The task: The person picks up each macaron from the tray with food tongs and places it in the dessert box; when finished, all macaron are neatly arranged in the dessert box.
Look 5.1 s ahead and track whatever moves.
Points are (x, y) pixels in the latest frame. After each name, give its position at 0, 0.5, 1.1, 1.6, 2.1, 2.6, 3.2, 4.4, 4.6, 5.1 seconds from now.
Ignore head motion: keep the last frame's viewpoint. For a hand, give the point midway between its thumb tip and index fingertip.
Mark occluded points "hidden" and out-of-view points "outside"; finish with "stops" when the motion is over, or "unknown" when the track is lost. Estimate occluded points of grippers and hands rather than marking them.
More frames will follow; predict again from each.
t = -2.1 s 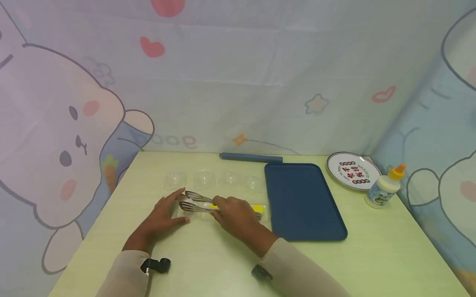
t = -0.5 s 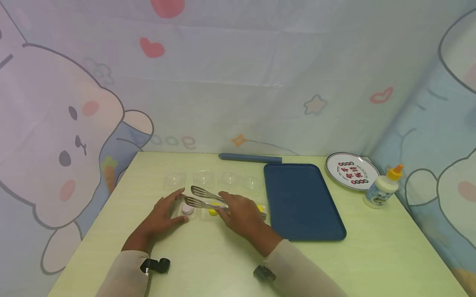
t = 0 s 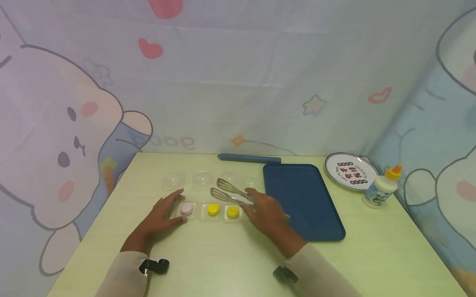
metal food tongs: (251, 202) (268, 204) (298, 206) (325, 206) (346, 207) (360, 211) (363, 214) stops
left hand: (187, 200) (186, 201) (187, 201) (187, 201) (186, 201) (186, 201) (187, 201) (191, 195) (198, 189) (219, 187)
right hand: (241, 195) (257, 196) (286, 196) (311, 196) (332, 197) (346, 201) (349, 203) (334, 193) (324, 189) (296, 183)

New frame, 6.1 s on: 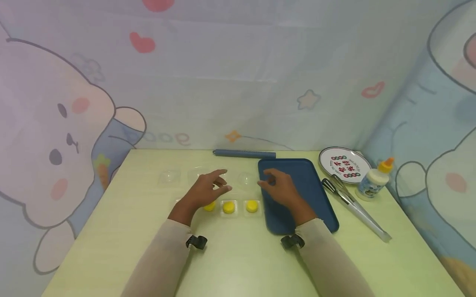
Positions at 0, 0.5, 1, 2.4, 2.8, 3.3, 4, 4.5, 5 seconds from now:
clear plastic dome lid: (247, 179) (247, 179) (247, 179) (247, 179) (249, 177) (250, 181) (251, 186) (251, 190) (252, 195)
left hand: (229, 177) (234, 174) (236, 177) (240, 177) (240, 174) (240, 175) (242, 183) (244, 186) (246, 192)
right hand: (259, 175) (253, 175) (251, 176) (252, 176) (255, 175) (255, 174) (254, 182) (254, 184) (256, 192)

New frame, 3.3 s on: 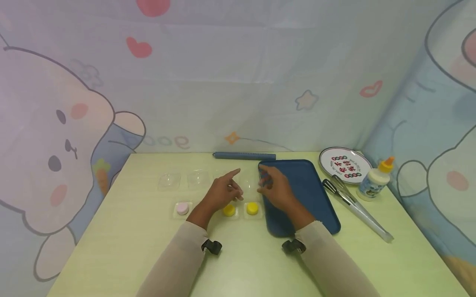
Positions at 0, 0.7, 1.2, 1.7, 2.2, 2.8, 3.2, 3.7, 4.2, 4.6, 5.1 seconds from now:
clear plastic dome lid: (250, 183) (251, 188) (252, 192) (253, 197) (253, 204) (253, 207) stops
left hand: (240, 177) (242, 186) (244, 188) (246, 195) (245, 201) (245, 204) (245, 204) (245, 203) (245, 204) (244, 200) (227, 187)
right hand: (255, 176) (255, 184) (254, 186) (256, 194) (255, 200) (255, 202) (255, 203) (255, 203) (256, 203) (256, 201) (251, 193)

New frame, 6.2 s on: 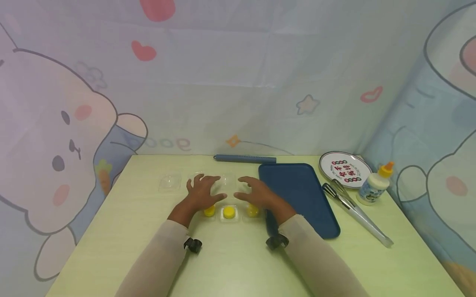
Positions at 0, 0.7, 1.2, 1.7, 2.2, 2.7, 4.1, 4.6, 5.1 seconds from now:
clear plastic dome lid: (225, 181) (225, 181) (226, 182) (228, 182) (229, 184) (230, 187) (230, 197) (229, 201) (230, 202)
left hand: (222, 184) (222, 183) (221, 183) (220, 182) (220, 180) (220, 178) (220, 197) (220, 201) (222, 202)
right hand: (236, 185) (230, 184) (231, 186) (234, 183) (238, 184) (238, 180) (237, 195) (235, 199) (236, 200)

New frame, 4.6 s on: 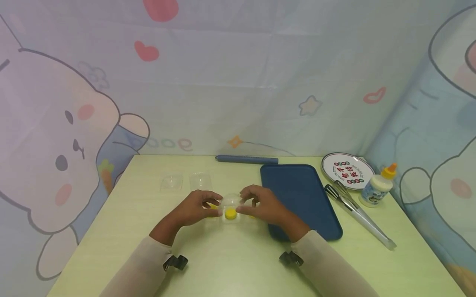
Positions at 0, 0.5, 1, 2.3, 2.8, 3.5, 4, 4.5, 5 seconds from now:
clear plastic dome lid: (231, 202) (232, 203) (231, 207) (231, 210) stops
left hand: (222, 202) (224, 202) (223, 204) (224, 207) (224, 208) (224, 208) (220, 201) (202, 188) (199, 187)
right hand: (237, 200) (238, 201) (238, 203) (237, 207) (238, 208) (238, 208) (237, 206) (231, 202) (223, 194)

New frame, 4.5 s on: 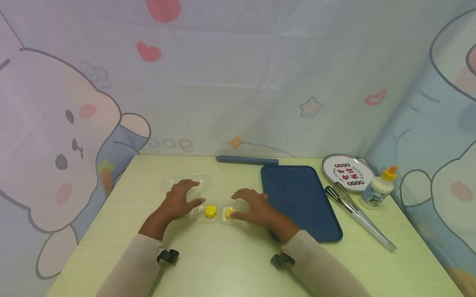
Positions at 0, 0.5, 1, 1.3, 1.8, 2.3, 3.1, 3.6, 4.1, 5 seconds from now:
clear plastic dome lid: (201, 181) (201, 181) (201, 181) (201, 181) (201, 181) (201, 183) (207, 186) (208, 190) (207, 194) (204, 192)
right hand: (231, 203) (223, 195) (215, 188) (213, 187) (208, 187) (208, 186) (217, 184) (217, 180) (217, 185) (213, 190)

